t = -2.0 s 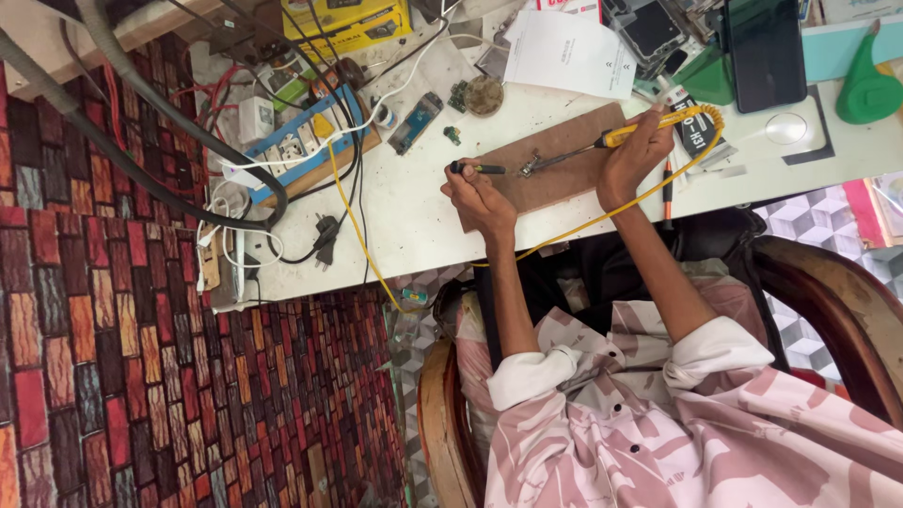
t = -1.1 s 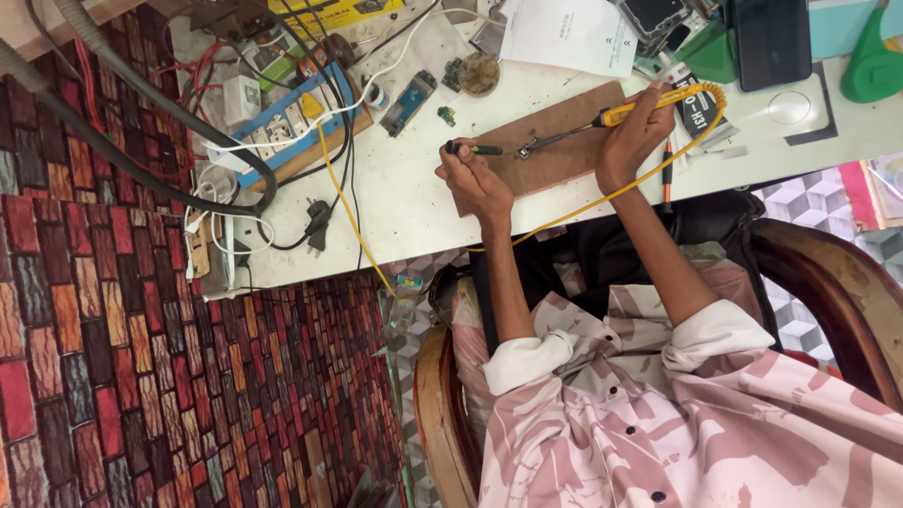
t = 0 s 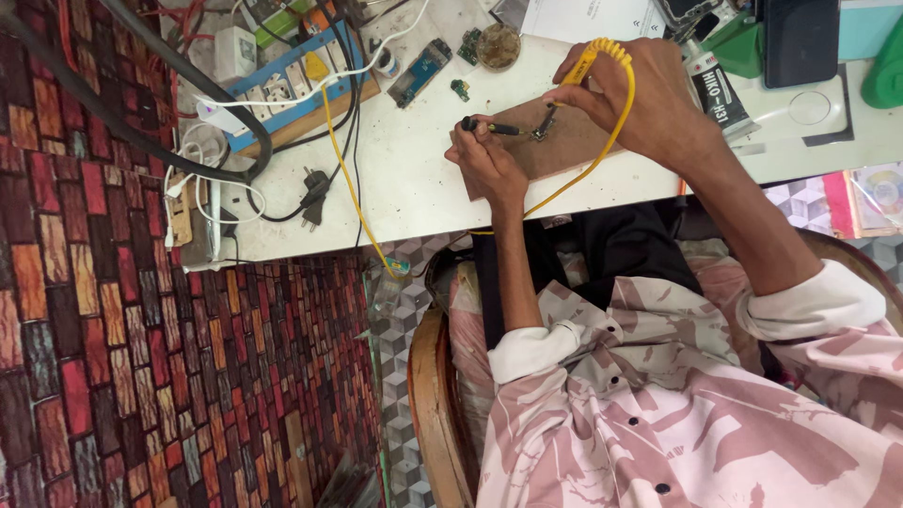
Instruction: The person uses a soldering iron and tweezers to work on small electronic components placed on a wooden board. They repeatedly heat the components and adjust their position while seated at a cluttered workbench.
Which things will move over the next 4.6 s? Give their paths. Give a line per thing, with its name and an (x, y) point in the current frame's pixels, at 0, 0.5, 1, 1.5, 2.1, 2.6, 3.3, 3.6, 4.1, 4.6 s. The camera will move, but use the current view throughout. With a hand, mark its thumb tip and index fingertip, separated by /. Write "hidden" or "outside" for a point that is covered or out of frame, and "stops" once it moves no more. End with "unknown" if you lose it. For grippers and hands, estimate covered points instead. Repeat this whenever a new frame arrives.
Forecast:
yellow soldering iron: (576, 76) (551, 83) (540, 73) (568, 59) (583, 68) (656, 76) (684, 78) (680, 89) (664, 49) (594, 28)
black and green precision screwdriver: (498, 128) (482, 126) (469, 122) (482, 113) (491, 115) (500, 109) (515, 112) (523, 126) (504, 137) (511, 126)
small circuit board piece with metal connector: (543, 130) (543, 130) (543, 130) (543, 130) (543, 130) (543, 130) (545, 126) (548, 125) (572, 118) (572, 118)
left hand: (481, 126)/(488, 119) (466, 122)/(475, 120) (452, 117)/(465, 116) (466, 107)/(477, 108) (471, 106)/(486, 107) (476, 101)/(493, 105) (481, 101)/(505, 104) (498, 112)/(514, 112) (483, 134)/(496, 129) (492, 126)/(498, 130)
right hand: (552, 98)/(576, 85) (521, 105)/(549, 87) (508, 89)/(548, 79) (534, 77)/(566, 69) (563, 64)/(578, 84) (712, 50)/(668, 73) (740, 62)/(693, 76) (734, 67)/(692, 84) (709, 22)/(672, 43) (611, 17)/(615, 25)

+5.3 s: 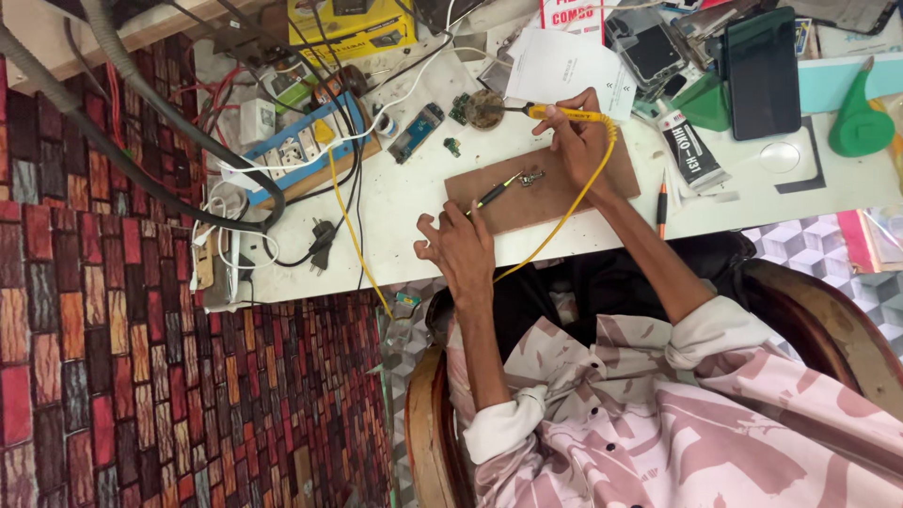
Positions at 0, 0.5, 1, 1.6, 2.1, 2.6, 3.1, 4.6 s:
yellow soldering iron: (545, 111) (590, 101) (610, 95) (614, 96) (620, 94) (614, 96) (609, 109) (622, 105)
black and green precision screwdriver: (492, 195) (492, 181) (480, 163) (482, 140) (483, 138) (467, 168) (497, 209) (496, 216)
left hand: (477, 206)/(455, 213) (507, 193)/(483, 192) (533, 192)/(532, 175) (505, 204)/(507, 170) (458, 153)/(467, 130) (448, 193)/(446, 180) (484, 229)/(478, 214) (468, 217)/(451, 201)
right hand: (552, 109)/(562, 111) (605, 99)/(606, 105) (627, 92)/(623, 102) (632, 93)/(628, 104) (640, 92)/(634, 103) (637, 98)/(629, 101) (621, 105)/(609, 114) (646, 106)/(636, 109)

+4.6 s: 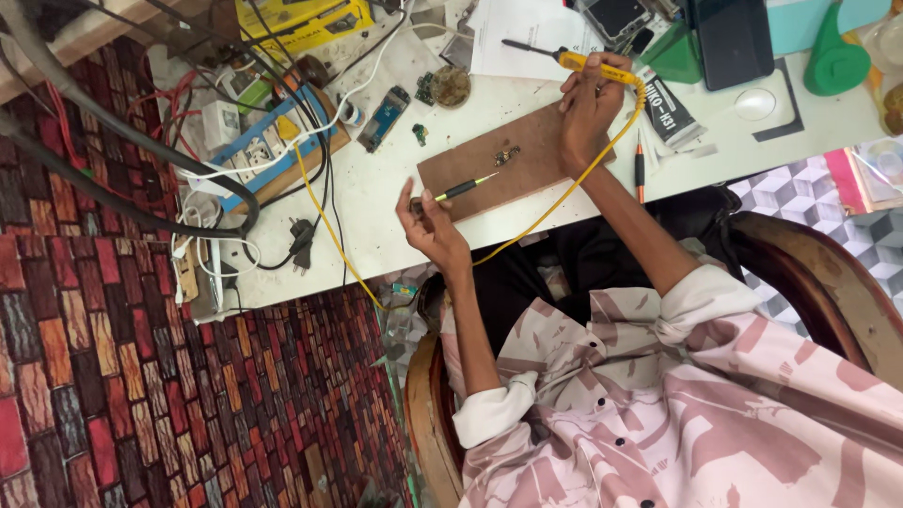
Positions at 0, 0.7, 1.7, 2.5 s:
yellow soldering iron: (571, 59) (579, 59) (597, 85) (596, 84)
black and green precision screwdriver: (459, 189) (427, 157) (427, 144) (472, 166)
left hand: (428, 192)/(412, 178) (412, 160)/(418, 161) (434, 144)/(439, 134) (454, 224)/(476, 178)
right hand: (595, 58)/(587, 62) (609, 54)/(595, 49) (623, 80)/(606, 71) (622, 84)/(604, 76)

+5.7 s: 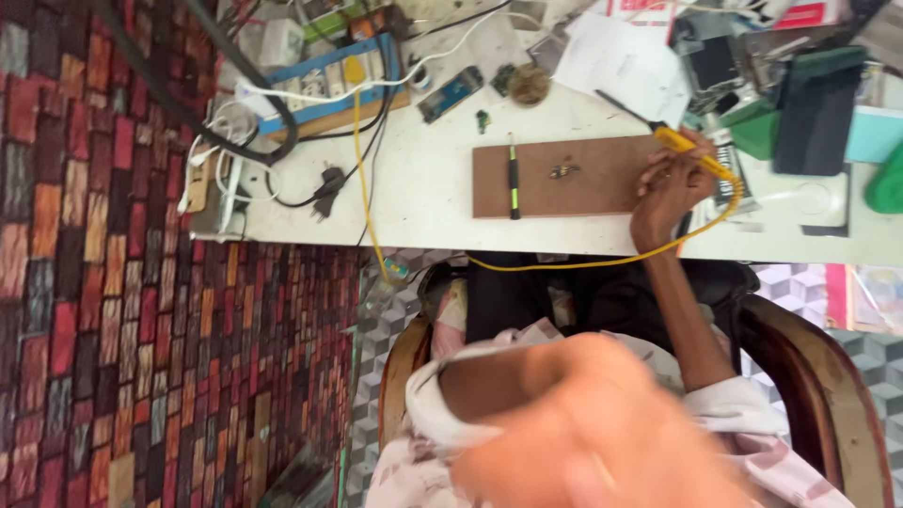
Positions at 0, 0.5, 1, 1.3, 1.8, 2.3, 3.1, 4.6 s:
yellow soldering iron: (673, 138) (667, 141) (663, 146) (665, 152) (667, 154) (668, 167) (671, 179) (612, 157)
black and green precision screwdriver: (514, 176) (514, 176) (514, 176) (514, 176) (510, 199) (523, 158) (536, 151) (541, 150)
right hand: (701, 146)/(679, 131) (695, 148)/(677, 134) (691, 156)/(672, 140) (706, 162)/(674, 147) (715, 164)/(679, 148) (723, 170)/(678, 163) (724, 163)/(684, 177) (641, 124)/(615, 154)

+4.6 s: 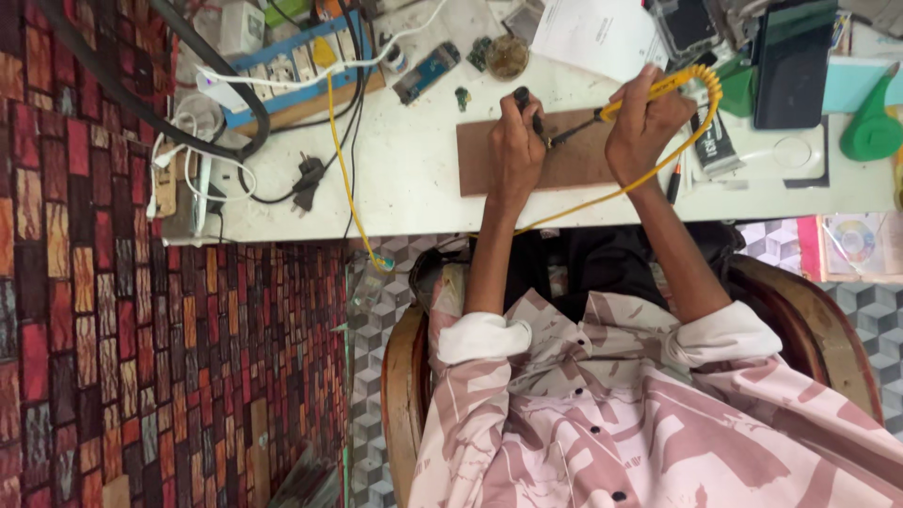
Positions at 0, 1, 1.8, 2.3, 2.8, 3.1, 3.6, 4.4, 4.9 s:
yellow soldering iron: (617, 107) (678, 124) (673, 125) (666, 126) (675, 83) (595, 61) (588, 68) (577, 75) (569, 84)
left hand: (524, 112)/(525, 96) (523, 110)/(528, 96) (528, 115)/(537, 100) (527, 114)/(531, 103) (525, 117)/(529, 107) (524, 125)/(529, 107) (514, 136)/(516, 111) (513, 131)/(515, 110) (514, 128)/(516, 110)
right hand: (647, 67)/(618, 105) (735, 102)/(692, 118) (732, 100)/(682, 120) (719, 102)/(674, 121) (710, 79)/(681, 74) (619, 58)/(600, 52) (596, 71)/(591, 61) (583, 77)/(573, 62) (569, 89)/(565, 70)

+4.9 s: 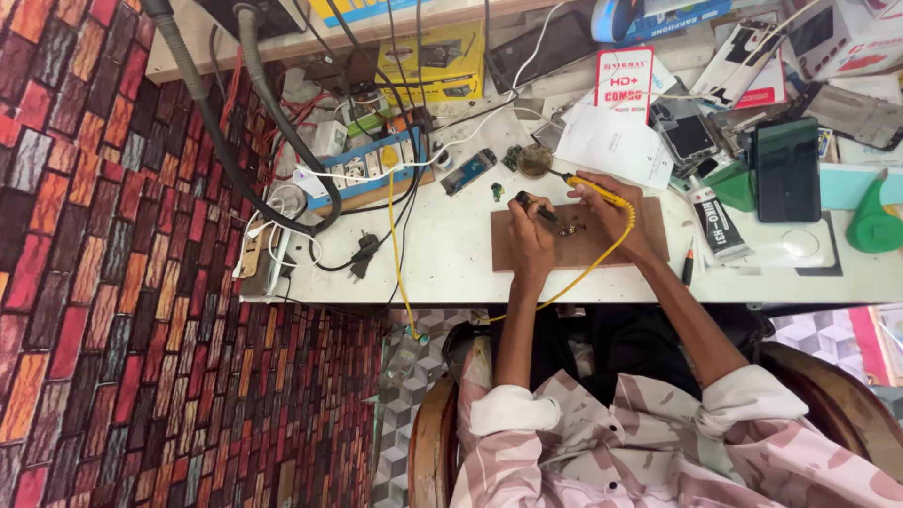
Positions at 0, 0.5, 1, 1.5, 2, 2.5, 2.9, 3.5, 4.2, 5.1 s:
yellow soldering iron: (580, 182) (583, 185) (589, 179) (579, 187) (580, 190) (585, 189) (591, 187) (666, 223) (674, 232) (666, 232)
right hand: (579, 186)/(576, 171) (581, 192)/(578, 176) (585, 187)/(585, 168) (579, 190)/(577, 173) (578, 197)/(577, 178) (581, 195)/(582, 176) (599, 190)/(594, 176) (695, 212)/(669, 217) (712, 214)/(685, 230) (701, 215)/(674, 232)

